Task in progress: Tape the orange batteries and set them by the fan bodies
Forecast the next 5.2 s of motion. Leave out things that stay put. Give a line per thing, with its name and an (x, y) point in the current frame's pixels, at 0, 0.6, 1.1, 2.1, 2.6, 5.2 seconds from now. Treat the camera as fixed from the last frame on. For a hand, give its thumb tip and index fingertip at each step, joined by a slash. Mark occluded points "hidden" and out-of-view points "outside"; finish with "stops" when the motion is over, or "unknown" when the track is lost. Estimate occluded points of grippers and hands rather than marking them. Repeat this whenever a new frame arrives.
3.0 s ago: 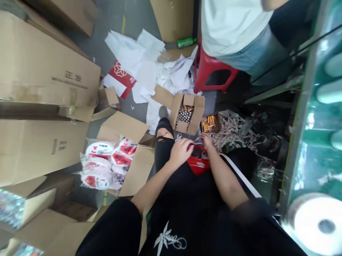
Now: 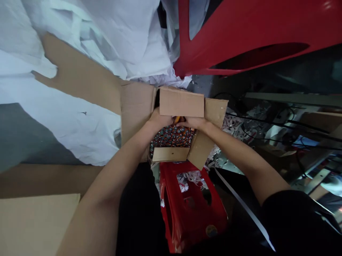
left hand: (174, 117)/(177, 112) (184, 131)/(185, 115) (183, 122)/(186, 115) (179, 125)/(183, 115) (179, 125)/(177, 116) (177, 117)/(177, 111)
right hand: (176, 116)/(178, 111) (186, 131)/(183, 114) (187, 133)/(184, 115) (186, 125)/(183, 118) (186, 123)/(181, 117) (179, 117)/(178, 114)

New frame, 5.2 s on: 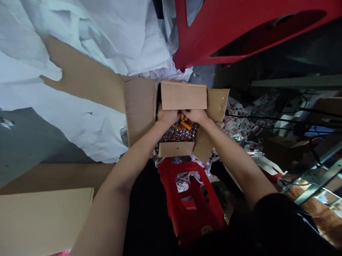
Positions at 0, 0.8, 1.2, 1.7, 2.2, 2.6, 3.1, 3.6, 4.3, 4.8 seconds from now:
handful of orange batteries: hidden hidden hidden hidden hidden hidden (184, 117) (206, 143) hidden hidden
handful of orange batteries: hidden hidden hidden hidden hidden hidden (177, 117) (176, 115) (169, 129) (151, 128)
left hand: (179, 112)/(179, 105) (180, 128)/(177, 115) (182, 116)/(178, 112) (176, 124)/(177, 115) (174, 122)/(177, 117) (173, 123)/(179, 119) (174, 120)/(180, 120) (170, 116)/(178, 115) (170, 134)/(172, 130) (150, 137)/(155, 135)
right hand: (181, 112)/(180, 109) (186, 122)/(180, 118) (190, 127)/(180, 117) (192, 127)/(180, 120) (188, 122)/(180, 122) (186, 122)/(182, 122) (188, 123)/(181, 121) (205, 150)/(208, 146) (212, 143)/(216, 142) (160, 129)/(157, 110)

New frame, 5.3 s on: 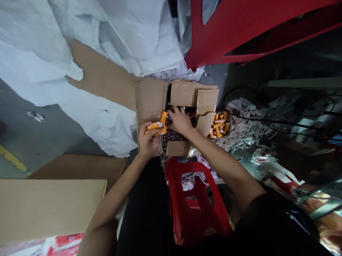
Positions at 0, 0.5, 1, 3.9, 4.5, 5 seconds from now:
handful of orange batteries: (158, 126) (159, 123) (158, 124) (215, 115) hidden hidden
left hand: (158, 133)/(159, 131) (159, 130)/(159, 128) (158, 129)/(156, 125) (216, 117)/(209, 114) (217, 118)/(210, 116) unknown
right hand: (167, 125)/(166, 112) (168, 125)/(164, 117) (168, 126)/(165, 116) (228, 146)/(228, 143) (230, 140)/(228, 136) (216, 133)/(215, 132)

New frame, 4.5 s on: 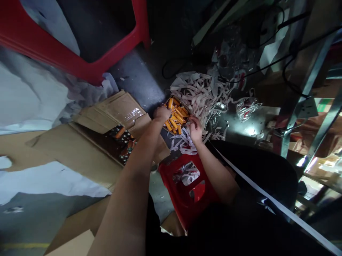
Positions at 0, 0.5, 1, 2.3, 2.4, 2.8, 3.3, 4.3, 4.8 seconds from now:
small cardboard tray of orange batteries: (176, 117) (175, 116) (208, 168) outside outside outside outside outside outside
right hand: (192, 124)/(189, 120) (181, 122)/(181, 120) (221, 173)/(219, 169) outside outside outside outside/(335, 240) outside outside/(335, 244)

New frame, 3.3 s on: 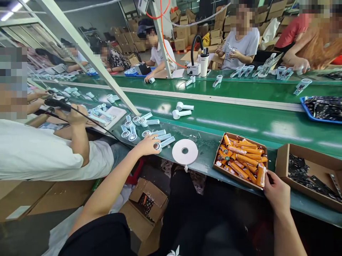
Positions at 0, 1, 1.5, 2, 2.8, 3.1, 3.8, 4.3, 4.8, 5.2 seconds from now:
small cardboard tray of orange batteries: (242, 161) (240, 162) (239, 167) (239, 163) (240, 157) stops
white tape roll: (185, 151) (185, 151) (185, 151) (185, 151) (186, 151) (199, 161) (204, 146) (207, 159) (212, 161) (230, 199)
pair of light blue fan bodies: (162, 141) (151, 133) stops
light blue fan body: (181, 114) (187, 114) (195, 109) (194, 122) (182, 137) stops
light blue fan body: (184, 107) (184, 107) (196, 107) (194, 111) (179, 124) stops
orange battery: hidden hidden hidden hidden hidden hidden hidden (240, 158) (232, 164) (321, 151)
left hand: (158, 151)/(160, 144) (186, 118)/(182, 114) (192, 112)/(190, 109) (186, 130)/(188, 123) (173, 159)/(185, 153) (189, 177)/(197, 164) (200, 160)/(202, 150) (195, 169)/(206, 162) (195, 169)/(212, 166) (220, 205)/(229, 191)

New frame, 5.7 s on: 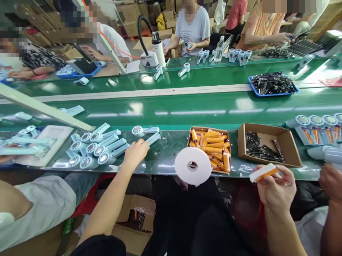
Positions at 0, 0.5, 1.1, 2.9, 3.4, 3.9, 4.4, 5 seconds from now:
white tape roll: (192, 166) (192, 166) hidden (141, 167) (168, 154) (178, 162) (185, 166) (175, 158)
light blue fan body: (149, 142) (190, 114) (189, 113) (200, 125) stops
orange battery: (265, 173) (207, 107) (193, 115) (206, 126) stops
orange battery: hidden hidden hidden hidden (212, 137) (207, 153) (202, 153) (204, 148)
left hand: (148, 147)/(149, 145) (185, 117)/(186, 119) (190, 112)/(191, 113) (157, 175)/(146, 165) (176, 167)/(172, 156) (182, 177)/(183, 163) (182, 180)/(189, 170) (177, 170)/(182, 162)
right hand: (261, 170)/(274, 163) (203, 108)/(205, 101) (193, 119)/(194, 116) (190, 202)/(192, 199) (210, 141)/(209, 137) (208, 163)/(214, 160) (207, 162)/(212, 160) (198, 158)/(197, 146)

